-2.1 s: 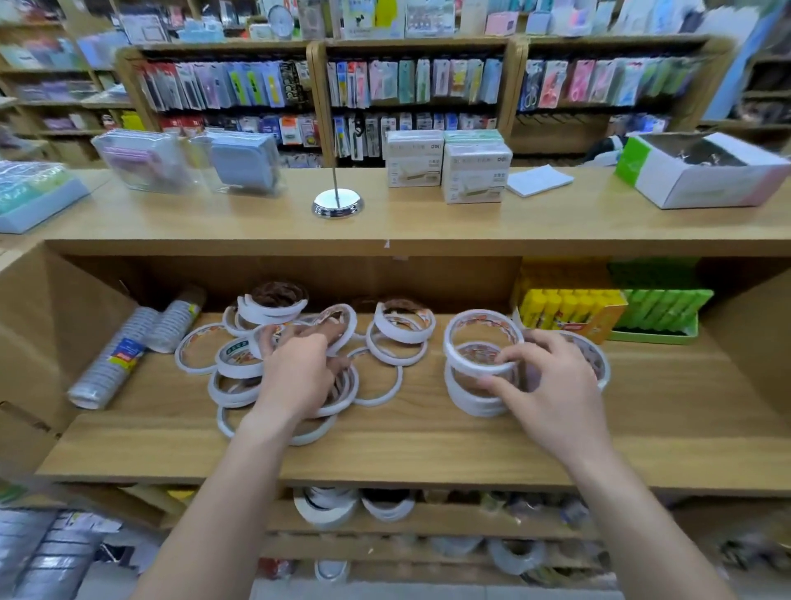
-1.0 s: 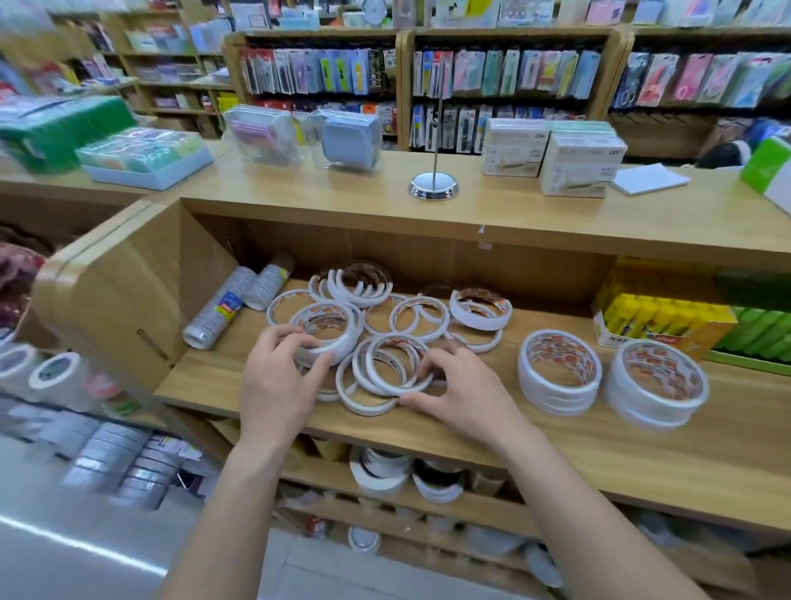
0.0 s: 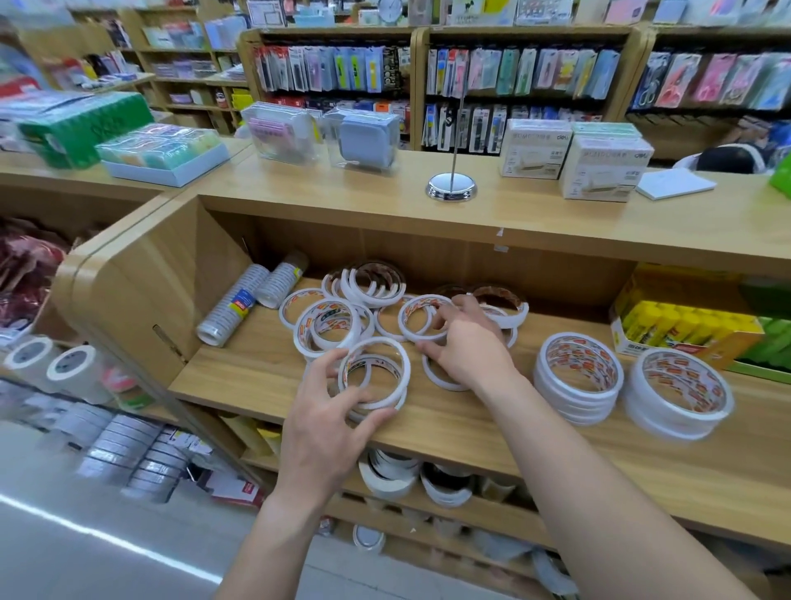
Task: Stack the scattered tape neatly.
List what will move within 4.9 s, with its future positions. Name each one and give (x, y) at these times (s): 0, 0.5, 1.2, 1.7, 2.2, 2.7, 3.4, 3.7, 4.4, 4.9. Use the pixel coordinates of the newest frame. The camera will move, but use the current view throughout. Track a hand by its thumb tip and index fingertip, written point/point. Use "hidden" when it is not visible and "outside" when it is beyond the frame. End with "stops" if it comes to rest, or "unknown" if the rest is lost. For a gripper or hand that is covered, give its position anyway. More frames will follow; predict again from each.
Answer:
white tape roll: (428, 318) (427, 317) (589, 359) (619, 366) (619, 366) hidden hidden hidden hidden hidden
white tape roll: (374, 372) (370, 386) (476, 363) (560, 328) (631, 329) (594, 351) stops
white tape roll with green label: (374, 382) (370, 392) (475, 372) (554, 337) (674, 352) (681, 375) (689, 377) stops
thin white tape roll: (449, 365) (449, 365) (449, 365) (449, 365) (449, 365) (449, 365) (411, 367) (401, 375) (417, 336) (445, 376)
thin white tape roll: (492, 332) (492, 332) (492, 332) (492, 332) (492, 332) (492, 332) (490, 328) (480, 348) (497, 422) (501, 412)
left hand: (392, 413)/(371, 407) (386, 426)/(365, 409) (488, 395)/(463, 375) (569, 363)/(540, 342) (641, 378)/(617, 330) (608, 384)/(577, 333) (416, 396)/(406, 394) (420, 404)/(389, 397) (435, 357)/(407, 329) (454, 404)/(428, 375)
right hand: (417, 341)/(437, 326) (413, 341)/(440, 321) (571, 385)/(617, 359) (590, 372)/(602, 327) (695, 378)/(714, 333) (688, 404)/(707, 390) (454, 348)/(456, 324) (459, 381)/(465, 356) (471, 453)/(512, 457) (478, 442)/(514, 430)

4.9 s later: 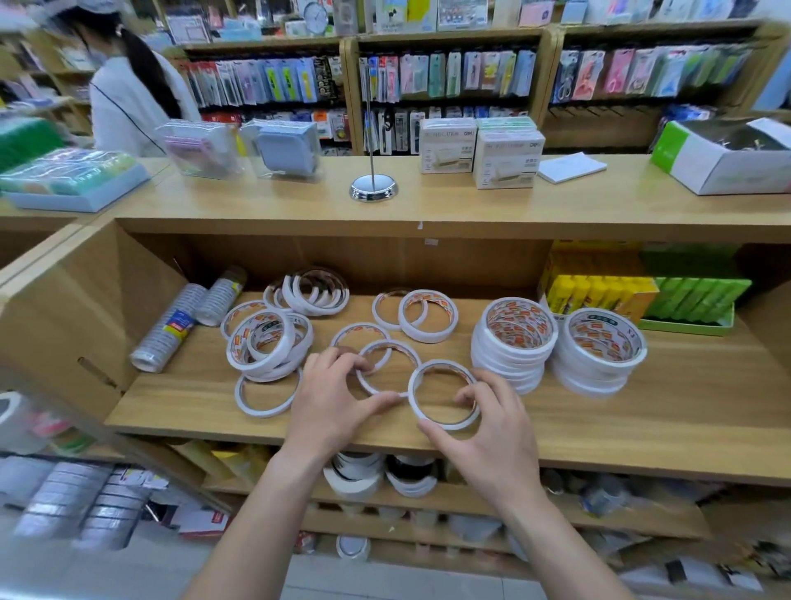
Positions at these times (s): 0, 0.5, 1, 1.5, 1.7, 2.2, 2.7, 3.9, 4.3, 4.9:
thin white tape roll: (388, 369) (377, 374) (367, 344) (402, 311) (480, 292) (518, 312) stops
thin white tape roll: (444, 395) (446, 398) (454, 400) (515, 322) (518, 324) hidden hidden hidden hidden hidden
thin white tape roll: (360, 346) (360, 346) (368, 349) (403, 318) (482, 300) (520, 322) hidden hidden hidden hidden
wide white tape roll: (428, 315) (428, 315) (428, 315) (428, 315) (428, 315) (428, 315) (428, 315) (454, 347) (612, 325) (612, 327)
thin white tape roll: (395, 308) (395, 308) (395, 308) (395, 308) (395, 308) (395, 308) (396, 309) (349, 386) (413, 368) (284, 346)
left hand: (399, 394)/(373, 370) (393, 400)/(366, 357) (389, 367)/(358, 349) (421, 340)/(393, 319) (501, 328)/(465, 290) (538, 347)/(482, 280) (451, 343)/(425, 302) (372, 413)/(355, 418) (438, 398)/(419, 400) (311, 370)/(278, 365)
right hand: (422, 426)/(455, 410) (426, 428)/(456, 409) (438, 436)/(468, 415) (494, 341)/(526, 331) (507, 345)/(569, 293) (562, 348)/(558, 296) (559, 341)/(561, 293) (449, 395)/(466, 375) (601, 355)/(624, 342) (382, 355)/(383, 341)

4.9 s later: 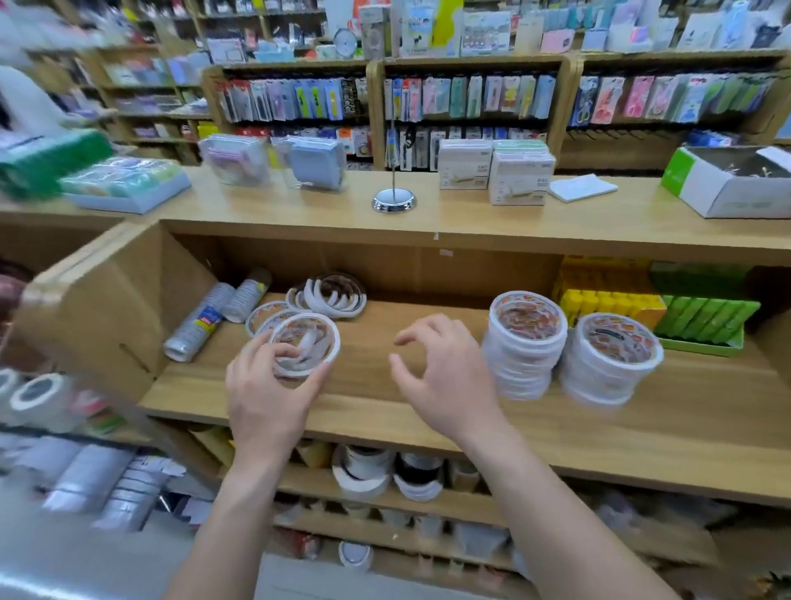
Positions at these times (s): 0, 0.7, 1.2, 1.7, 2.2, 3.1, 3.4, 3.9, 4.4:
thin white tape roll: (304, 343) (232, 351) (291, 361) (257, 371) (255, 374) (327, 350) (333, 350) (392, 336) (414, 325)
wide white tape roll: (287, 336) (288, 335) (391, 347) (387, 345) (387, 345) (387, 345) (387, 345) (393, 344) (416, 332)
white tape roll with green label: (302, 337) (302, 337) (302, 337) (319, 336) (319, 332) (422, 326) (427, 349) (458, 374) (611, 334)
left hand: (329, 364)/(299, 358) (252, 357)/(224, 356) (310, 384)/(282, 362) (280, 386)/(253, 374) (277, 387)/(256, 382) (347, 367)/(329, 365) (358, 370)/(334, 356) (423, 361)/(396, 344) (439, 358)/(413, 337)
right hand: (395, 352)/(397, 340) (298, 361)/(306, 333) (393, 373)/(407, 354) (318, 355)/(337, 336) (312, 354)/(337, 339) (409, 348)/(431, 337) (412, 375)/(432, 364) (439, 409)/(464, 399) (577, 372)/(610, 363)

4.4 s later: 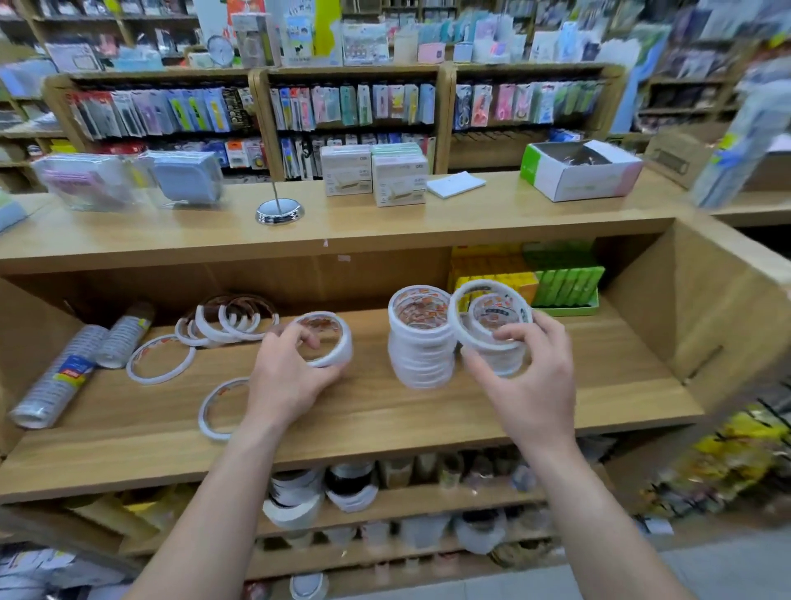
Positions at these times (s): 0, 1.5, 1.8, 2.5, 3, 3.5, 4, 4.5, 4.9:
thin white tape roll: (318, 336) (425, 283) (425, 275) (305, 363) (318, 358) stops
wide white tape roll: (320, 344) (426, 294) (426, 286) (305, 375) (315, 373) hidden hidden hidden hidden
white tape roll with green label: (491, 314) (514, 313) stops
thin white tape roll: (230, 409) (230, 409) (230, 409) (230, 409) (220, 395) (186, 401) (161, 418) (129, 448) (147, 379)
thin white tape roll: (161, 359) (161, 359) (161, 359) (161, 359) (161, 359) (161, 359) (161, 359) (161, 359) (162, 384)
thin white tape roll: (248, 318) (248, 318) (248, 318) (248, 318) (248, 318) (248, 318) (249, 328) (200, 378) (216, 371)
left hand: (348, 365)/(318, 349) (435, 332)/(402, 278) (433, 324)/(406, 269) (310, 414)/(292, 361) (275, 407)/(241, 372) (211, 418)/(178, 424) (179, 434)/(156, 386) (143, 474)/(108, 430) (170, 406)/(143, 385)
right hand: (468, 354)/(492, 341) (439, 334)/(457, 260) (441, 323)/(461, 253) (315, 415)/(331, 339) (323, 402)/(342, 346) (232, 388)/(236, 362) (222, 362)/(229, 328) (197, 402)/(183, 391) (214, 398)/(200, 385)

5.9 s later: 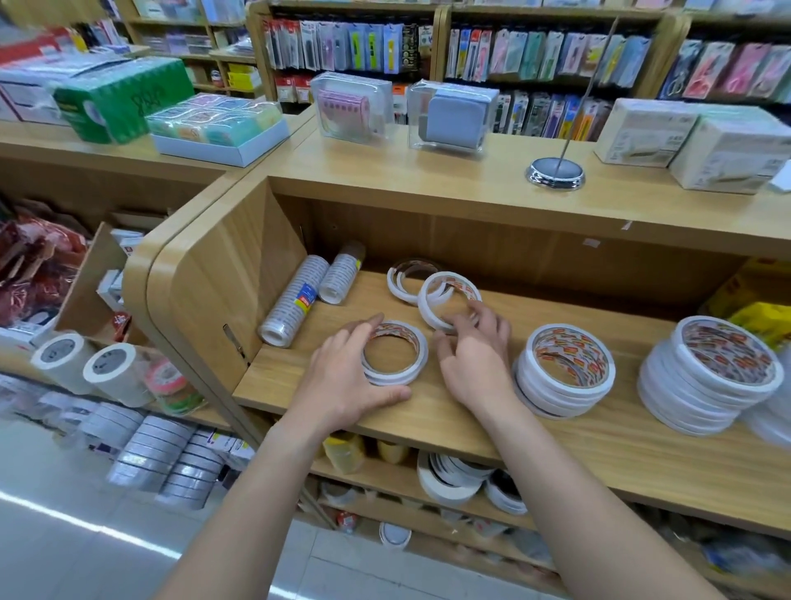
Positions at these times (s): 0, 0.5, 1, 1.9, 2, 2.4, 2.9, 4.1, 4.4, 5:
thin white tape roll: (392, 356) (392, 352) (392, 352) (392, 352) (392, 352) (392, 352) (392, 352) (396, 345) (400, 345) (423, 339)
thin white tape roll: (392, 361) (393, 358) (393, 358) (393, 358) (393, 358) (393, 358) (393, 358) (398, 350) (403, 350) (420, 344)
thin white tape roll: (393, 350) (390, 345) (390, 345) (390, 345) (390, 345) (390, 345) (390, 345) (394, 338) (398, 338) (424, 334)
wide white tape roll: (449, 301) (461, 309) (483, 299) outside outside outside outside outside stops
white tape roll: (417, 281) (416, 283) (394, 316) (484, 281) (537, 276) outside outside outside stops
left hand: (414, 388)/(379, 309) (412, 301)/(411, 285) (398, 352)/(386, 341) (479, 292)/(487, 277) (529, 304)/(542, 286) outside outside (430, 374)/(397, 334) (428, 376)/(399, 323) (445, 368)/(420, 314)
right hand: (442, 334)/(446, 318) (454, 338)/(455, 334) (474, 333)/(476, 327) (790, 357)/outside outside outside outside (557, 366)/(547, 346) (555, 372)/(546, 356) (597, 378)/(589, 363)

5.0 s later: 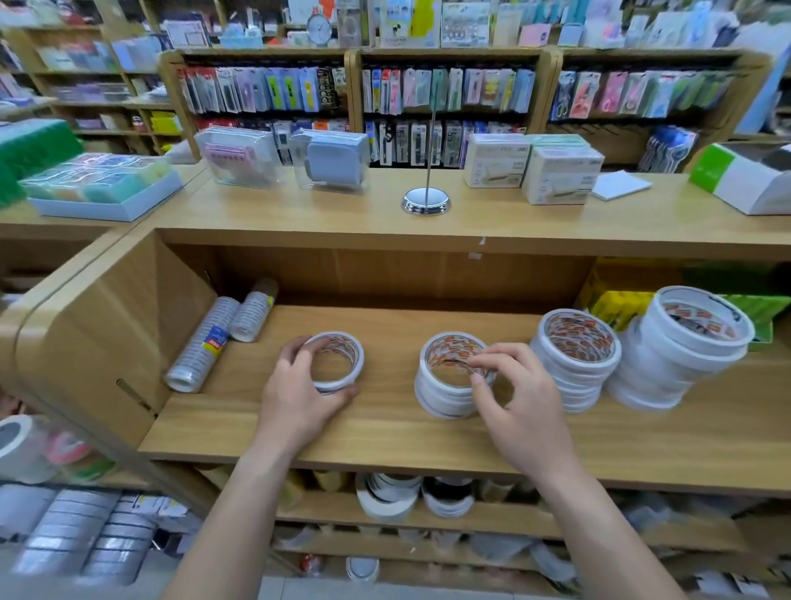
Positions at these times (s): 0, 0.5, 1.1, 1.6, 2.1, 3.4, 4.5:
thin white tape roll: (331, 364) (457, 335) (467, 348) (466, 345) (458, 343) (450, 345) (358, 278)
thin white tape roll: (331, 369) (455, 340) (464, 354) (464, 352) (455, 349) (449, 353) (359, 285)
thin white tape roll: (331, 359) (457, 329) (467, 342) (466, 339) (457, 337) (450, 338) (358, 271)
left hand: (355, 388)/(327, 340) (480, 375)/(455, 306) (485, 367)/(437, 320) (456, 334)/(452, 325) (433, 332)/(447, 334) (452, 423)/(419, 363) (358, 336)/(330, 303)
right hand: (475, 376)/(467, 364) (508, 391)/(512, 346) (488, 363)/(483, 328) (497, 339)/(474, 338) (492, 337)/(470, 328) (463, 415)/(483, 350) (367, 333)/(392, 302)

